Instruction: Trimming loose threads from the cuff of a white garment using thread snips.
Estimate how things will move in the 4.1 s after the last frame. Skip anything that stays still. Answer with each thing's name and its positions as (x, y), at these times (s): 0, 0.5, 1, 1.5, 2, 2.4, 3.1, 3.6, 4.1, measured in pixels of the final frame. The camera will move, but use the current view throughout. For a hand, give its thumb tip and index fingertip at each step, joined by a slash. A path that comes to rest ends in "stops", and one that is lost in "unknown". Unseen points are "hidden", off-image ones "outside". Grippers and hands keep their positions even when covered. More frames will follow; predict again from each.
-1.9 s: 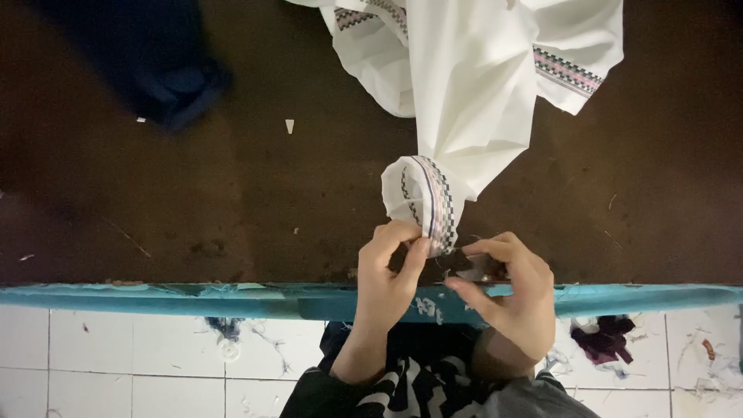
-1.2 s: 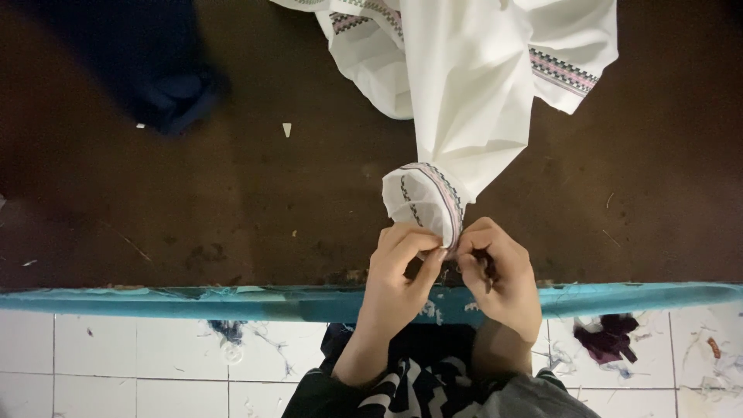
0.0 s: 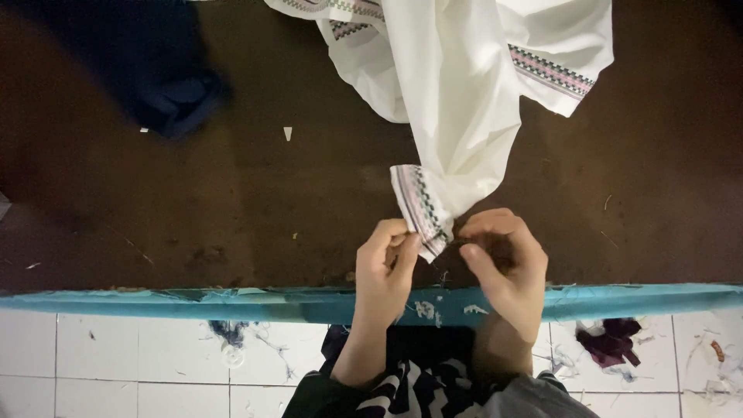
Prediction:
metal thread snips: (493, 250) (471, 259) (496, 261) (476, 258) (472, 260) (474, 260) (464, 266) (467, 266) (479, 267)
left hand: (415, 235)/(420, 240) (417, 242)/(423, 227) (422, 236)/(430, 254) (437, 239)/(430, 271) (443, 246)/(435, 275) (446, 248)/(449, 265) (444, 254)/(449, 227) (447, 256)/(454, 229) (450, 255)/(454, 236)
right hand: (463, 238)/(466, 233) (442, 265)/(447, 244) (459, 251)/(469, 234) (458, 267)/(476, 253) (457, 271)/(477, 259) (457, 270)/(477, 260) (449, 275)/(473, 288) (455, 274)/(479, 291) (472, 280)/(471, 272)

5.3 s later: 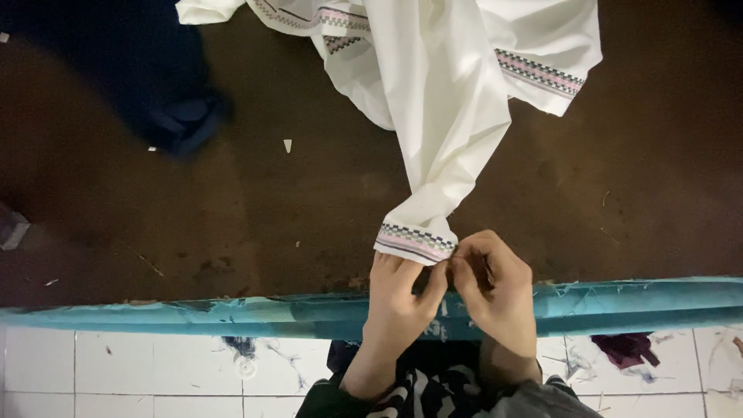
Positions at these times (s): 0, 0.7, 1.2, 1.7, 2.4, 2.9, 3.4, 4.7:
metal thread snips: (488, 272) (475, 257) (541, 273) (502, 270) (457, 266) (461, 266) (452, 260) (458, 254)
left hand: (444, 260)/(446, 240) (423, 253)/(416, 246) (417, 248)/(408, 219) (387, 223)/(337, 180) (396, 232)/(358, 184) (412, 233)/(360, 188) (422, 237)/(364, 195) (429, 242)/(362, 214)
right hand: (459, 257)/(458, 262) (453, 270)/(463, 235) (524, 255)/(496, 240) (449, 297)/(424, 258) (425, 260)/(429, 230) (444, 279)/(456, 267) (442, 276)/(459, 272) (446, 269)/(460, 266)

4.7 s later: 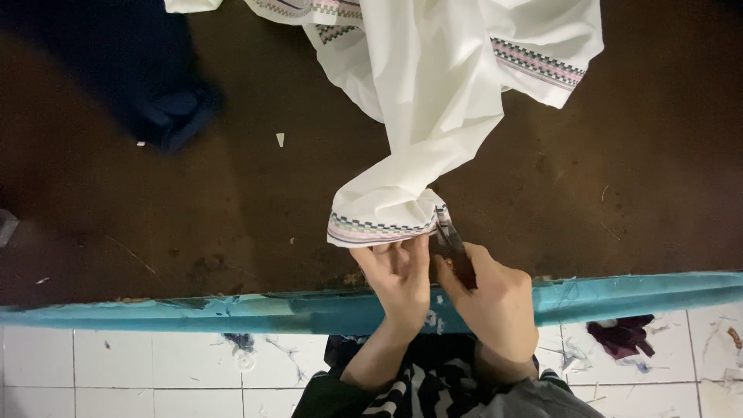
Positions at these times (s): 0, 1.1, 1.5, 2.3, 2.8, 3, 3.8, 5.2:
white garment with patterned trim: (442, 91) (446, 93) (446, 92) (448, 90) (449, 90) (442, 89) (449, 91) (431, 101)
metal thread snips: (455, 247) (460, 244) (458, 245) (486, 285) (469, 277) (483, 265) (468, 277) (477, 272)
left hand: (426, 237)/(356, 208) (414, 242)/(426, 242) (419, 244)/(423, 249) (423, 244)/(427, 237) (408, 235)/(424, 253) (370, 231)/(387, 236) (414, 240)/(417, 217) (414, 250)/(424, 254)
right hand: (443, 263)/(457, 260) (449, 254)/(464, 230) (449, 250)/(464, 233) (450, 267)/(443, 267) (445, 248)/(458, 277) (458, 245)/(456, 255) (435, 264)/(434, 261) (448, 273)/(443, 259)

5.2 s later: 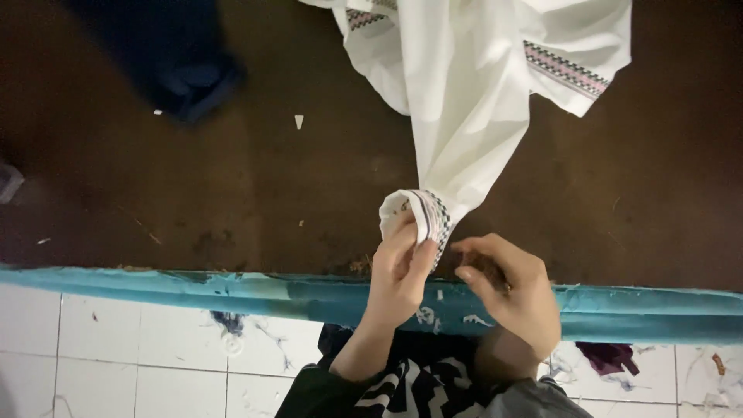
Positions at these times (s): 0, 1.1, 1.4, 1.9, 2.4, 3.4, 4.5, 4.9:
metal thread snips: (490, 269) (504, 282) (471, 265) (471, 261) (470, 261) (465, 237) (487, 273) (492, 336)
left hand: (432, 240)/(441, 245) (413, 221)/(415, 233) (405, 227)/(413, 240) (418, 240)/(431, 240) (423, 243)/(435, 243) (440, 243)/(439, 254) (442, 244)/(440, 253) (410, 228)/(416, 232)
right hand: (461, 267)/(457, 253) (481, 261)/(481, 275) (443, 282)/(461, 243) (457, 265)/(469, 249) (456, 268)/(469, 251) (468, 250)/(459, 218) (460, 258)/(465, 265) (473, 345)/(459, 329)

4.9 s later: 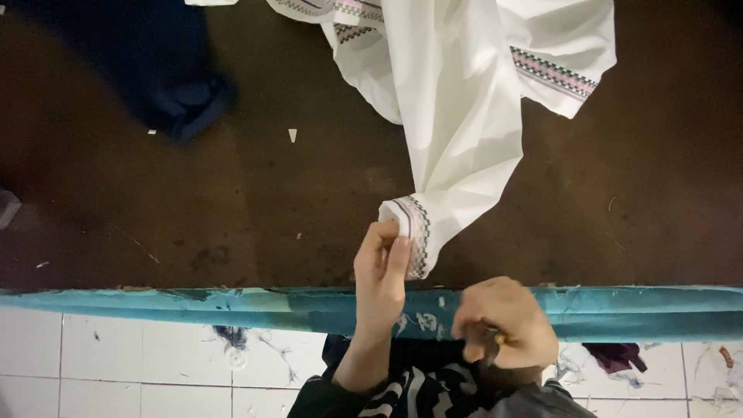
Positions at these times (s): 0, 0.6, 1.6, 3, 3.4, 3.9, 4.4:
metal thread snips: (491, 344) (476, 283) (477, 283) (486, 287) (484, 282) stops
left hand: (404, 238)/(410, 242) (425, 248)/(427, 252) (446, 258)/(443, 256) (435, 256)/(437, 254) (444, 256)/(431, 264) (437, 255)/(432, 258) (456, 267)/(450, 268)
right hand: (471, 355)/(458, 338) (446, 269)/(450, 280) (448, 267)/(456, 261) (454, 268)/(465, 261) (469, 262)/(469, 269) (458, 265)/(458, 259) (460, 279)/(459, 272)

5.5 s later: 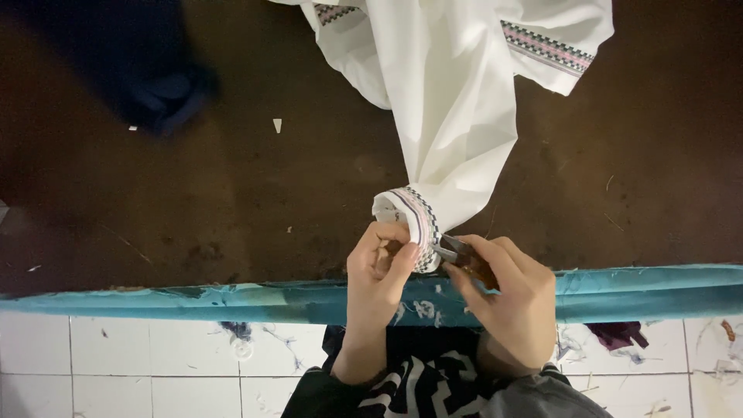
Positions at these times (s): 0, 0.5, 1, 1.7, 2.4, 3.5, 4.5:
metal thread snips: (464, 257) (457, 255) (456, 251) (450, 242) (452, 241) (457, 248) (465, 250)
left hand: (414, 245)/(412, 248) (412, 244)/(410, 243) (411, 242)/(413, 242) (422, 252)/(429, 263) (423, 249)/(437, 249) (419, 250)/(436, 247) (411, 244)/(423, 251)
right hand: (452, 263)/(461, 241) (444, 263)/(452, 243) (445, 258)/(457, 240) (452, 261)/(448, 216) (466, 245)/(446, 227) (450, 257)/(454, 243) (462, 260)/(465, 247)

